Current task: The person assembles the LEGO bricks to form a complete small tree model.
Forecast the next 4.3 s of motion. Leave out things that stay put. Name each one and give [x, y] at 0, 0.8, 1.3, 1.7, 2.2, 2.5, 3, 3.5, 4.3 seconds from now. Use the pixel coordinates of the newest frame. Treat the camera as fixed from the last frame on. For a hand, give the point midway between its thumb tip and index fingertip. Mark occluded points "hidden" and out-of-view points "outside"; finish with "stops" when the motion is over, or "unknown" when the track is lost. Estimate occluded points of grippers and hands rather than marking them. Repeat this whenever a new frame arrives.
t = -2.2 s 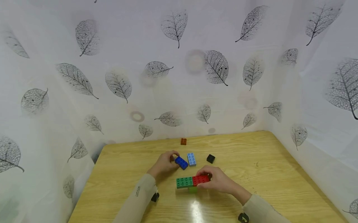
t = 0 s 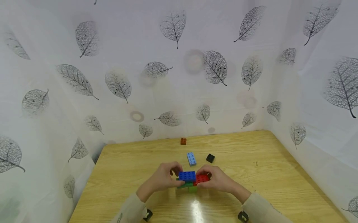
right hand: [196, 181] [196, 180] [195, 180] [192, 179] [192, 180] [192, 181] [192, 181] [200, 164] [211, 156]

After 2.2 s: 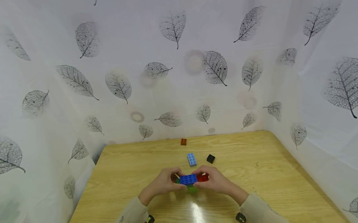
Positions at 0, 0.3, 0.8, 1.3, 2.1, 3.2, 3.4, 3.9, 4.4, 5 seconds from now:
black square LEGO brick: [211, 159] [211, 159] [211, 159] [211, 159] [211, 159] [211, 158] [210, 157] [206, 160] [203, 167] [200, 176]
right hand: [192, 180] [193, 181] [192, 182] [200, 164] [211, 156] [211, 159] [211, 159] [206, 161] [203, 170] [200, 178]

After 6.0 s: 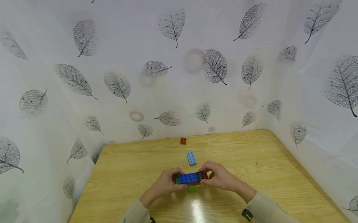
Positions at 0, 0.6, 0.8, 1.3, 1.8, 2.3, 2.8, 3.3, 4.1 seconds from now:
right hand: [199, 178] [199, 178] [198, 178] [199, 179] [198, 163] [195, 160] [191, 160] [191, 160] [195, 160]

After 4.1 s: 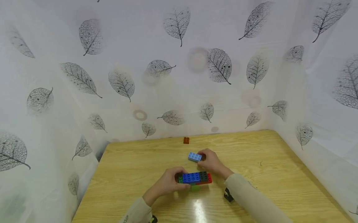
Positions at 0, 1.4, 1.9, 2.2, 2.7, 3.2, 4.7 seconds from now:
light blue LEGO brick: [195, 157] [196, 166] [195, 174] stops
right hand: [198, 159] [199, 168] [198, 174] stops

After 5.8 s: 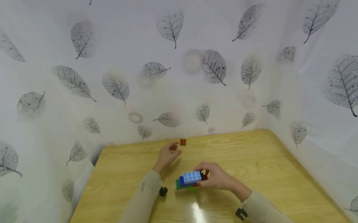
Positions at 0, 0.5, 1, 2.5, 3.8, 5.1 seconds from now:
orange-brown square LEGO brick: [183, 142] [183, 142] [183, 142] [188, 151] [193, 172] [192, 174]
left hand: [180, 147] [180, 143] [181, 142] [186, 152] [191, 175] [190, 178]

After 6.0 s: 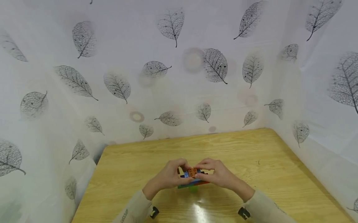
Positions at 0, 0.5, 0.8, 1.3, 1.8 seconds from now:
dark blue LEGO brick: [187, 180] [183, 177] [188, 174] [185, 166] [185, 161]
black square LEGO brick: [202, 173] [200, 170] [199, 168] [195, 164] [196, 160]
light blue LEGO brick: [192, 176] [192, 176] [190, 168] [188, 160] [188, 156]
orange-brown square LEGO brick: [192, 173] [192, 171] [189, 163] [186, 155] [188, 151]
green and red LEGO tree base with lime trunk: [194, 185] [193, 184] [191, 178] [189, 172] [189, 167]
left hand: [191, 177] [190, 175] [187, 166] [185, 158] [183, 161]
right hand: [195, 173] [194, 171] [194, 168] [193, 165] [193, 161]

